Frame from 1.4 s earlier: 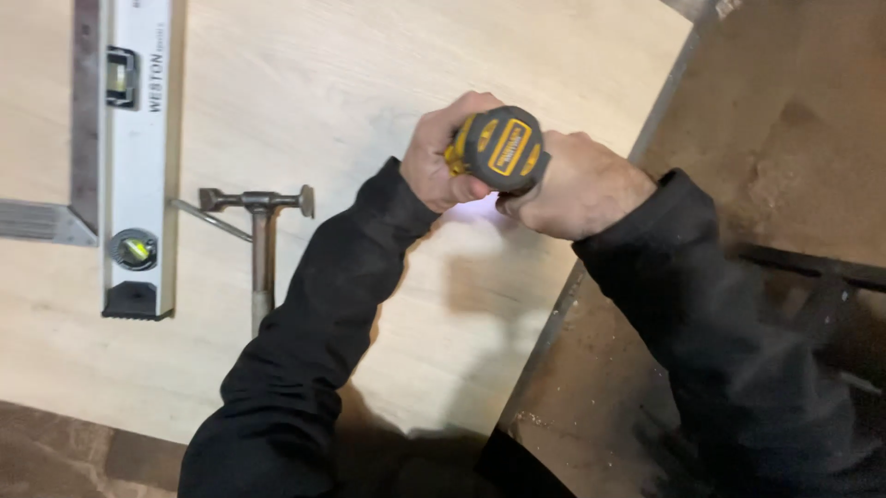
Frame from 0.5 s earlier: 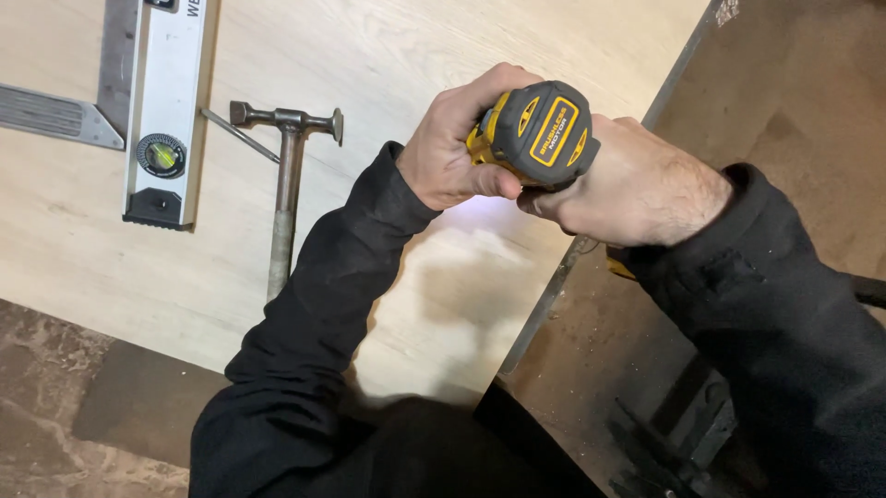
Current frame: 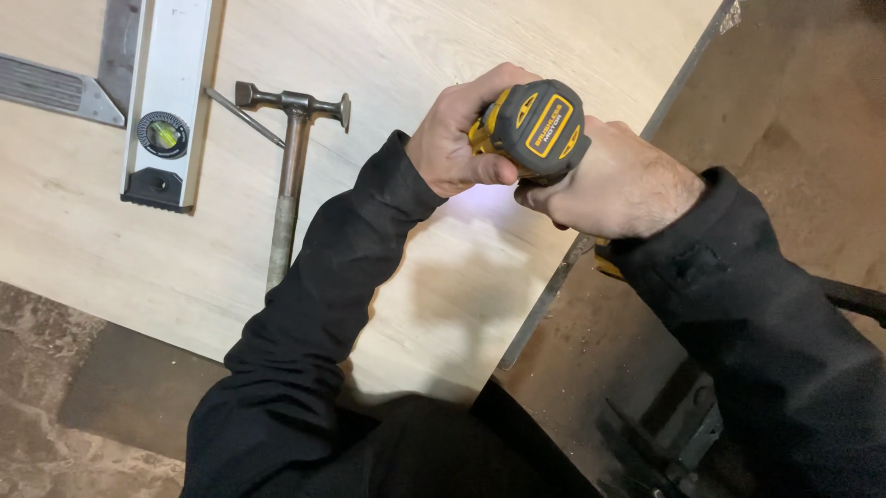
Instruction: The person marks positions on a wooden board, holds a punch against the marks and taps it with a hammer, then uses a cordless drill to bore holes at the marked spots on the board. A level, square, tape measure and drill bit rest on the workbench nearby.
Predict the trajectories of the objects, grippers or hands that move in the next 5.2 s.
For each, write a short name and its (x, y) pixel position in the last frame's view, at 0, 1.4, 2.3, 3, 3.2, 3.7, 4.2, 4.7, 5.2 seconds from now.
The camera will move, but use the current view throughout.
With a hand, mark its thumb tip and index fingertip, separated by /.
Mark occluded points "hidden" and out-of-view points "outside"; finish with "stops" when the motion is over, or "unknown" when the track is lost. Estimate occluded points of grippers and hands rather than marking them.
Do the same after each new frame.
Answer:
yellow and black cordless drill: (533, 131) (524, 124) (540, 134) (483, 88) (484, 88) (494, 89) (478, 90) (470, 93) (471, 95)
left hand: (508, 192)/(543, 108) (487, 163)/(534, 96) (495, 182)/(544, 108) (432, 138)/(489, 53) (430, 136)/(487, 58) (452, 149)/(492, 67) (436, 152)/(480, 67) (425, 156)/(471, 68) (426, 154)/(470, 75)
right hand: (521, 203)/(537, 189) (516, 197)/(529, 187) (520, 207)/(525, 189) (472, 170)/(485, 141) (472, 172)/(486, 141) (483, 174)/(496, 159) (476, 174)/(486, 153) stops

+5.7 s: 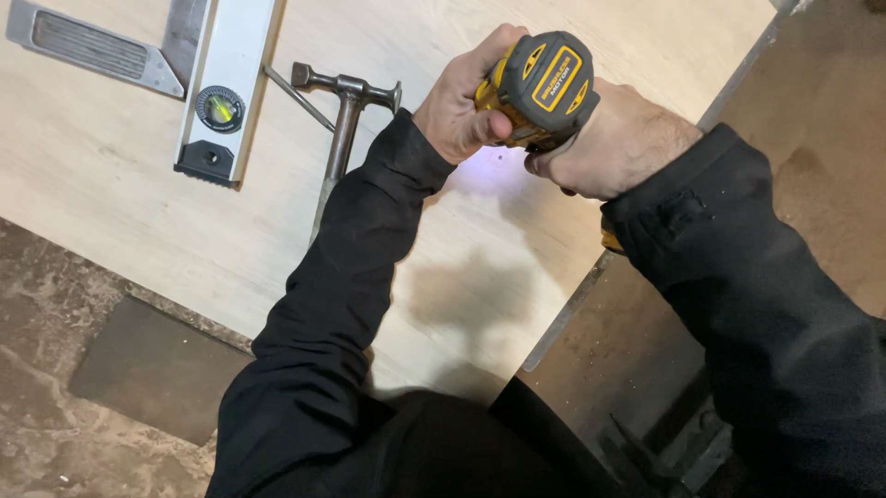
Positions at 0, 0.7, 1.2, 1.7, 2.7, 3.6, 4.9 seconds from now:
yellow and black cordless drill: (541, 91) (525, 116) (639, 28) (615, 38) (603, 39) (598, 45) (591, 37)
left hand: (498, 143)/(547, 66) (490, 152)/(534, 90) (574, 67)/outside (563, 67)/(609, 0) (556, 83)/(606, 5) (551, 86)/(599, 9) (544, 80)/outside
right hand: (533, 169)/(540, 152) (527, 186)/(521, 166) (595, 122)/(613, 109) (575, 114)/(587, 84) (572, 122)/(579, 100) (571, 123)/(582, 95) (565, 126)/(572, 97)

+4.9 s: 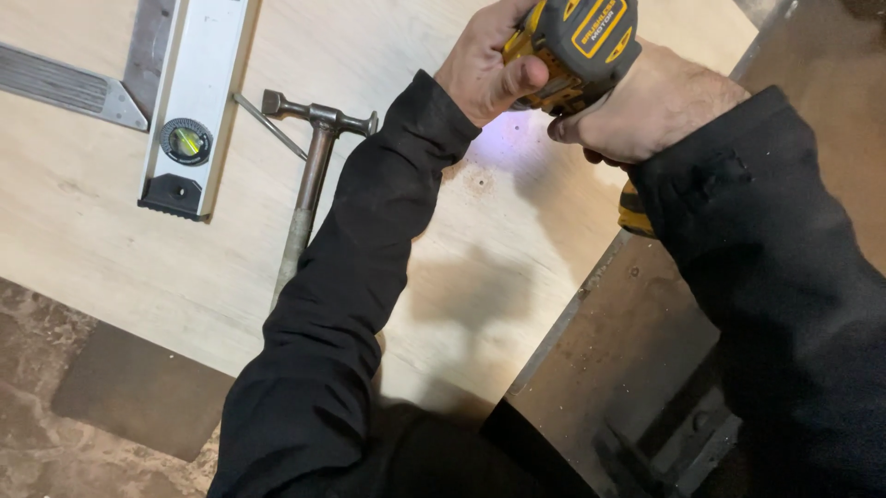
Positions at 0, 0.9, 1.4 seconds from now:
yellow and black cordless drill: (576, 53) (578, 56) (645, 289)
left hand: (530, 96)/(577, 14) (527, 95)/outside (597, 420)/(623, 219)
right hand: (552, 140)/(559, 111) (555, 147)/(564, 119) (585, 332)/(554, 283)

